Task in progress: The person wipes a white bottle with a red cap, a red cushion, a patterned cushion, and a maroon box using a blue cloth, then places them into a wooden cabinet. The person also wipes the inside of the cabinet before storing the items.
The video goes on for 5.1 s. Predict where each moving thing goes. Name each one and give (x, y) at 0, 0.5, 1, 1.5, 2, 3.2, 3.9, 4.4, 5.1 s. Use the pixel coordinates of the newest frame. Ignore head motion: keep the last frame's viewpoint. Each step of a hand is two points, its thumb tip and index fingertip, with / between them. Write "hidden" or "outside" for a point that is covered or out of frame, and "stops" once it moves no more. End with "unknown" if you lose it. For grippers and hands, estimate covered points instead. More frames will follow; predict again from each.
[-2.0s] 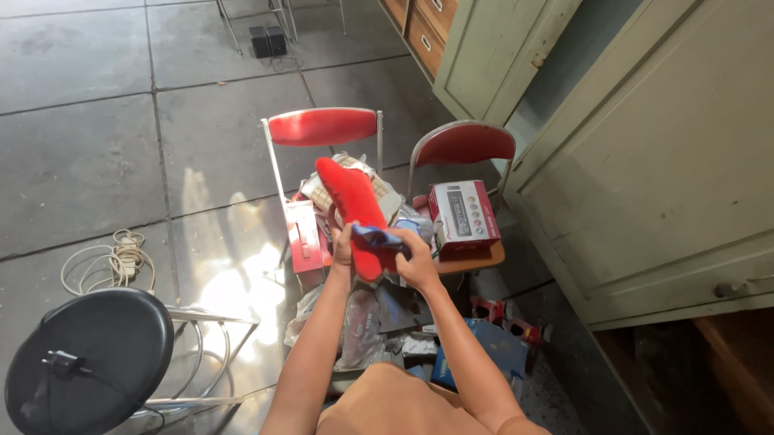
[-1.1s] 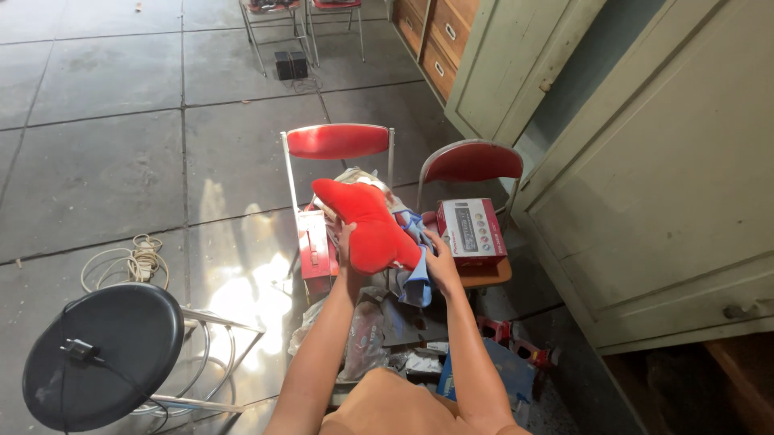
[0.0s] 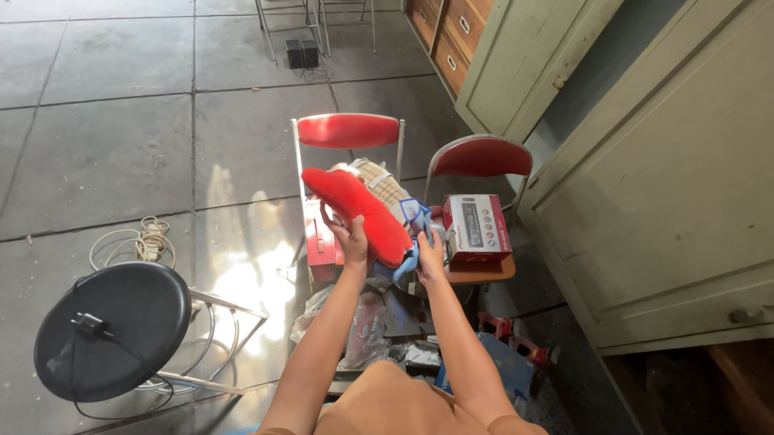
red bone-shaped cushion: (359, 214) (349, 219) (378, 225) (431, 224) (466, 244) (639, 420) outside outside outside
blue cloth: (415, 236) (401, 229) (412, 241) (458, 227) (492, 254) outside outside outside outside
left hand: (365, 214)/(322, 201) (366, 222)/(314, 214) (378, 231)/(350, 196) (434, 223)/(404, 190) (467, 249)/(454, 211) outside/(655, 400) outside/(675, 407) outside/(753, 405) outside
right hand: (419, 229)/(428, 223) (409, 245)/(408, 222) (410, 234)/(417, 222) (458, 232)/(464, 215) (483, 262)/(499, 251) outside outside outside outside

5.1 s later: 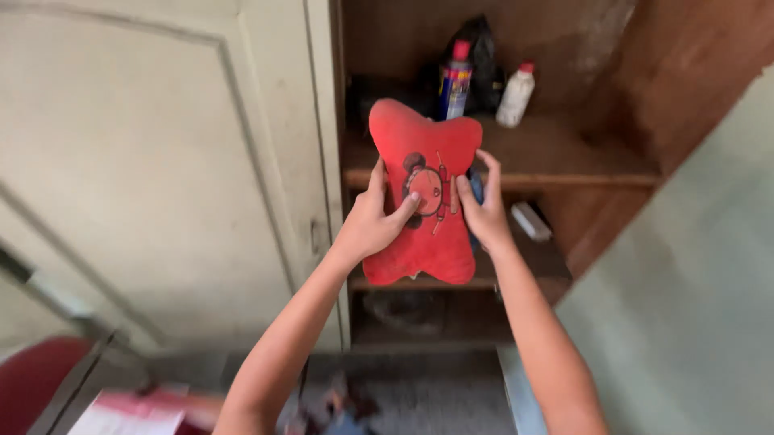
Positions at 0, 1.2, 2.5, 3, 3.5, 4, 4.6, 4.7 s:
red bone-shaped cushion: (423, 193) (399, 12) (404, 16) (398, 51) stops
blue cloth: (475, 193) (437, 32) (459, 13) (436, 145) (369, 391) outside outside outside
left hand: (424, 195)/(390, 156) (387, 11)/outside (403, 30)/(404, 4) (405, 151)/(416, 104) (333, 398)/(328, 342) outside outside outside
right hand: (460, 173)/(478, 147) (415, 16)/outside (427, 35)/(435, 19) (428, 145)/(451, 129) (375, 365)/(417, 318) outside/(316, 419) outside outside

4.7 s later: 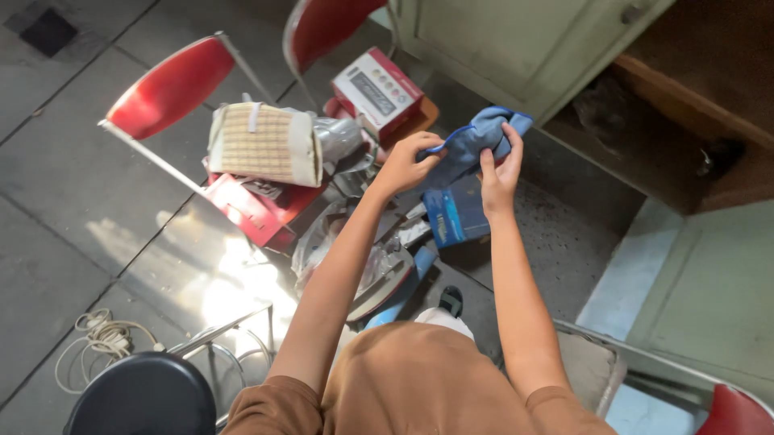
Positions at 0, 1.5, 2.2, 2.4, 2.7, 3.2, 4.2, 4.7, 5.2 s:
blue cloth: (476, 143) (325, 128) (314, 138) (322, 133) (368, 175) (442, 238) (614, 209) (645, 180) (641, 166)
beige plaid patterned cushion: (264, 145) (254, 145) (253, 142) (256, 141) (290, 137) (412, 144) (580, 167) (624, 206) (624, 189)
left hand: (441, 157)/(448, 149) (275, 163)/(270, 188) (266, 150)/(253, 162) (270, 148)/(254, 158) (294, 154)/(276, 156) (395, 182)/(380, 152) (547, 164)/(562, 175) (605, 153)/(622, 157) (622, 149)/(617, 169)
right hand: (491, 145)/(509, 124) (300, 130)/(312, 120) (286, 133)/(302, 126) (290, 130)/(314, 121) (341, 127)/(348, 136) (449, 177)/(449, 169) (582, 225)/(584, 198) (624, 207)/(617, 184) (626, 225)/(623, 207)

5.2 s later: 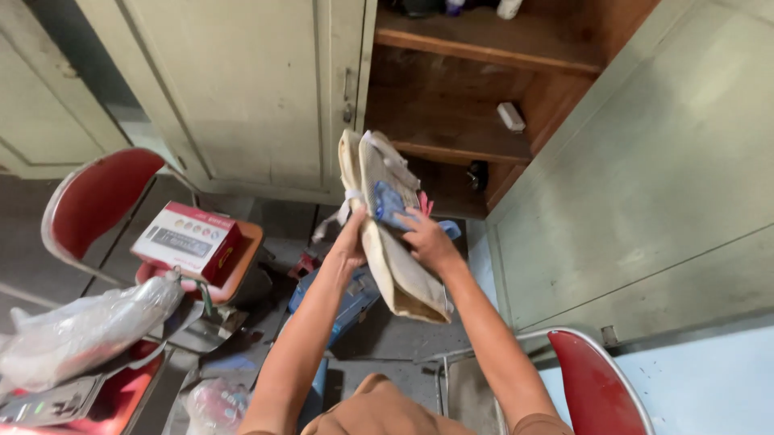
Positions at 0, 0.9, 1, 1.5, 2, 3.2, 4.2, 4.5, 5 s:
blue cloth: (394, 205) (372, 222) (384, 204) (379, 227) (392, 251) (472, 243) (418, 249) (428, 189) (456, 184)
beige plaid patterned cushion: (389, 226) (384, 251) (389, 253) (386, 247) (382, 244) (418, 258) (402, 227) (413, 232) (417, 209)
left hand: (369, 201)/(385, 214) (371, 279)/(356, 256) (371, 283)/(360, 257) (370, 275)/(360, 257) (364, 274)/(354, 252) (386, 261)/(370, 255) (396, 234)/(402, 235) (388, 229)/(395, 222) (395, 189)/(401, 192)
right hand: (413, 249)/(401, 238) (396, 233)/(372, 221) (398, 222)/(389, 204) (398, 234)/(386, 215) (412, 264)/(398, 252) (435, 270)/(467, 250) (433, 258)/(429, 237) (440, 196)/(439, 175) (457, 183)/(466, 185)

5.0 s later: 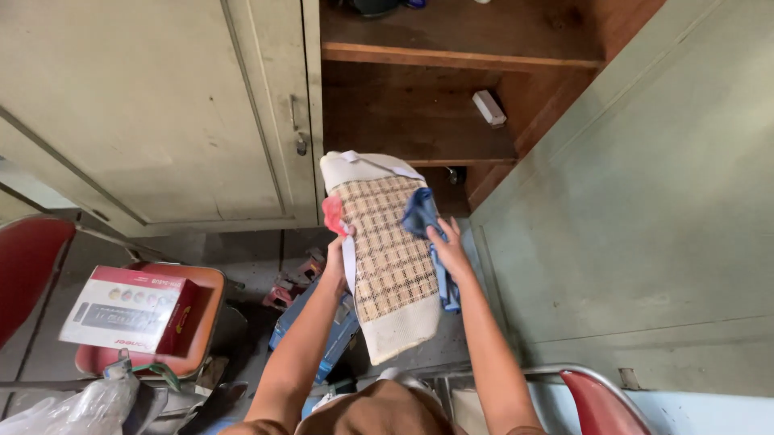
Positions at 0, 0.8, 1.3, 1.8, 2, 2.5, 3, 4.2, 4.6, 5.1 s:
blue cloth: (426, 224) (421, 178) (389, 168) (383, 154) (428, 162) (445, 196) (438, 176) (410, 134) (384, 151) (379, 130)
beige plaid patterned cushion: (383, 251) (401, 180) (392, 177) (397, 173) (402, 160) (401, 159) (406, 142) (388, 153) (391, 135) (388, 133)
left hand: (354, 232)/(362, 232) (391, 189)/(371, 180) (378, 187)/(353, 165) (372, 177)/(355, 163) (386, 168)/(368, 158) (375, 169)/(357, 161) (404, 160)/(393, 137) (385, 185)/(379, 171) (394, 159)/(372, 152) (383, 152)/(368, 155)
right hand: (428, 226)/(437, 220) (422, 179)/(429, 171) (404, 173)/(392, 160) (393, 159)/(388, 146) (433, 163)/(433, 151) (430, 144)/(426, 150) (428, 117)/(426, 121) (412, 130)/(407, 119) (395, 147)/(385, 135) (397, 142)/(386, 132)

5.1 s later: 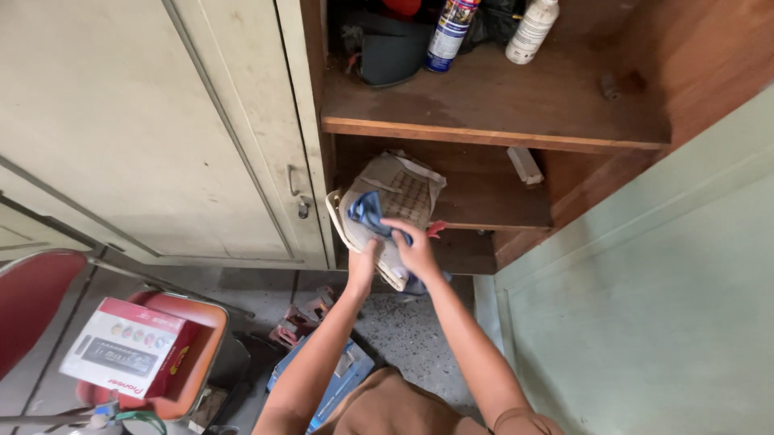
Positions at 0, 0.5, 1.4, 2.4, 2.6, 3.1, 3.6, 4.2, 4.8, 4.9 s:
blue cloth: (373, 217) (351, 218) (388, 308) (392, 216) (385, 227) (386, 245) (387, 256) (382, 250) (393, 231) (404, 237)
beige plaid patterned cushion: (389, 211) (365, 215) (368, 237) (380, 225) (363, 224) (361, 209) (362, 209) (366, 221) (374, 225) (376, 226)
left hand: (380, 235)/(366, 232) (354, 228)/(335, 225) (371, 277)/(359, 280) (403, 221)/(372, 208) (379, 222)/(352, 213) (369, 211)/(348, 211) (370, 211)/(348, 211) (369, 231)/(340, 221) (374, 258)/(348, 232) (375, 262)/(351, 235)
right hand: (393, 232)/(381, 221) (374, 238)/(361, 228) (376, 248)/(408, 243) (396, 242)/(400, 220) (384, 257)/(383, 232) (394, 265)/(392, 243) (390, 265)/(387, 253) (377, 265)/(377, 251) (383, 236)/(390, 222) (399, 230)/(407, 220)

